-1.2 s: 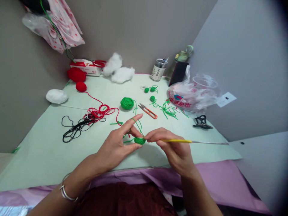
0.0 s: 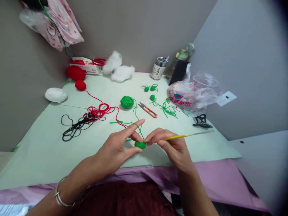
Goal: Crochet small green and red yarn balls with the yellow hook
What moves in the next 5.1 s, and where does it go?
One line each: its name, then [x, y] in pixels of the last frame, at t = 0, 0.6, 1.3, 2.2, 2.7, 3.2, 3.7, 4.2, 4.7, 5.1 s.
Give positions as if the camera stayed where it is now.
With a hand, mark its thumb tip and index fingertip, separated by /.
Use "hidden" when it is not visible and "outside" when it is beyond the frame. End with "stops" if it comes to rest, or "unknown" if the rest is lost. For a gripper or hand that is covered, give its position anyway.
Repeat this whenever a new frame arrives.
yellow crochet hook: [176, 137] [175, 172] [179, 136] [172, 139] [175, 131] [177, 148] [174, 159] [175, 132] [175, 136] [170, 141]
left hand: [141, 147]/[144, 119] [146, 143]/[142, 118] [140, 146]/[143, 119] [145, 146]/[144, 122] [142, 146]/[145, 123] [143, 143]/[144, 122] [143, 141]/[144, 123] [144, 145]/[145, 124] [145, 145]/[145, 127] [146, 146]/[146, 126]
right hand: [155, 141]/[147, 145] [152, 147]/[146, 146] [166, 135]/[160, 137] [157, 136]/[152, 136] [161, 133]/[154, 136] [153, 144]/[146, 144] [152, 144]/[145, 141] [162, 132]/[158, 135] [158, 134]/[153, 135] [154, 138]/[149, 138]

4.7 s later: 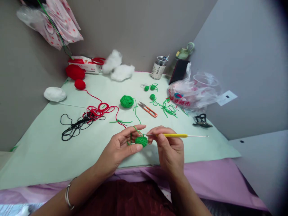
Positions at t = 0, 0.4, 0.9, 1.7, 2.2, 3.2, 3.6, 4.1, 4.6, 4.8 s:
yellow crochet hook: [175, 136] [170, 140] [175, 132] [175, 160] [177, 134] [172, 145] [172, 132] [166, 154] [173, 159] [177, 147]
right hand: [158, 134]/[153, 134] [154, 137]/[148, 137] [160, 134]/[153, 137] [152, 146]/[145, 142] [163, 134]/[157, 136] [153, 140]/[147, 139] [158, 135]/[151, 138] [147, 146]/[139, 145] [151, 146]/[146, 143] [157, 141]/[150, 139]

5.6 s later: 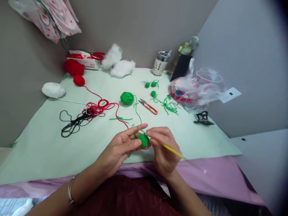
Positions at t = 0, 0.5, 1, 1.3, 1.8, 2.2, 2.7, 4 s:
yellow crochet hook: [171, 150] [164, 129] [156, 122] [154, 120] [149, 122] [148, 126] [150, 123] [148, 121]
small green crochet piece: [143, 140] [140, 140] [139, 140] [138, 136] [134, 131] [131, 132] [135, 134] [134, 134]
left hand: [144, 140]/[147, 125] [142, 144]/[145, 122] [135, 141]/[149, 126] [132, 129]/[142, 118] [144, 136]/[147, 123] [143, 137]/[147, 130] [138, 134]/[145, 128] [140, 138]/[146, 130]
right hand: [152, 139]/[146, 136] [150, 131]/[145, 134] [146, 126]/[143, 131] [144, 125]/[142, 131] [138, 127]/[136, 130] [135, 128]/[134, 131] [138, 127]/[137, 129] [137, 123]/[139, 126]

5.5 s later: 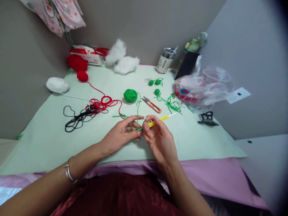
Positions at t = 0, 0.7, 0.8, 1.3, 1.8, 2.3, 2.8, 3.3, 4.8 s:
yellow crochet hook: [159, 121] [163, 141] [167, 138] [173, 139] [171, 136] [165, 135] [162, 139] [165, 140] [184, 131]
small green crochet piece: [137, 130] [145, 130] [148, 129] [150, 132] [153, 127] [151, 124] [145, 125] [144, 127] [142, 134]
left hand: [145, 132]/[146, 119] [146, 127]/[147, 115] [137, 124]/[139, 121] [134, 98]/[122, 123] [132, 129]/[128, 144] [149, 133]/[150, 109] [142, 130]/[148, 105] [144, 131]/[148, 105] [143, 137]/[149, 117]
right hand: [153, 116]/[147, 121] [145, 133]/[144, 129] [149, 132]/[149, 127] [152, 135]/[154, 129] [148, 129]/[154, 124] [150, 124]/[151, 120] [152, 126]/[150, 122] [151, 128]/[151, 124] [164, 130]/[155, 130]

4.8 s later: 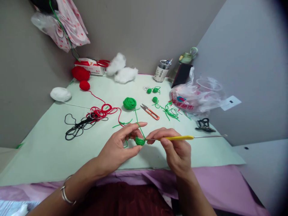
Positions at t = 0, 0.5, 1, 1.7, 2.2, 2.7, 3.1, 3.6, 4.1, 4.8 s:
yellow crochet hook: [178, 138] [165, 165] [173, 149] [176, 135] [173, 139] [176, 135] [177, 140] [178, 150] [175, 156] [162, 169]
left hand: [142, 145]/[147, 124] [145, 143]/[142, 121] [144, 144]/[142, 120] [143, 143]/[143, 122] [144, 145]/[144, 123] [142, 145]/[143, 125] [140, 146]/[146, 131] [145, 145]/[142, 123] [143, 144]/[143, 124] [145, 150]/[145, 126]
right hand: [160, 138]/[152, 138] [148, 145]/[140, 141] [153, 139]/[146, 137] [165, 132]/[157, 134] [159, 135]/[151, 135] [162, 134]/[154, 136] [157, 141]/[149, 144] [157, 146]/[149, 143] [154, 146]/[148, 142] [146, 149]/[140, 145]

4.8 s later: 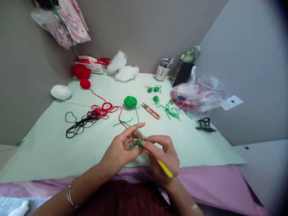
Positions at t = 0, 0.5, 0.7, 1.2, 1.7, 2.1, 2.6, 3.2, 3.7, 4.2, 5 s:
yellow crochet hook: [164, 167] [174, 146] [177, 143] [173, 147] [176, 135] [175, 139] [164, 149] [173, 131] [172, 139] [171, 136] [171, 133]
left hand: [147, 149]/[146, 125] [146, 147]/[148, 127] [144, 146]/[146, 126] [146, 152]/[148, 129] [144, 152]/[149, 132] [142, 150]/[148, 133] [138, 145]/[146, 132] [144, 152]/[148, 132] [140, 150]/[147, 139] [139, 148]/[147, 135] [141, 150]/[144, 133]
right hand: [147, 148]/[142, 144] [157, 140]/[151, 139] [161, 138]/[156, 137] [156, 141]/[148, 140] [164, 137]/[155, 141] [158, 140]/[149, 146] [146, 147]/[138, 148] [163, 133]/[154, 140] [154, 142]/[147, 150] [154, 139]/[147, 147] [156, 136]/[147, 142]

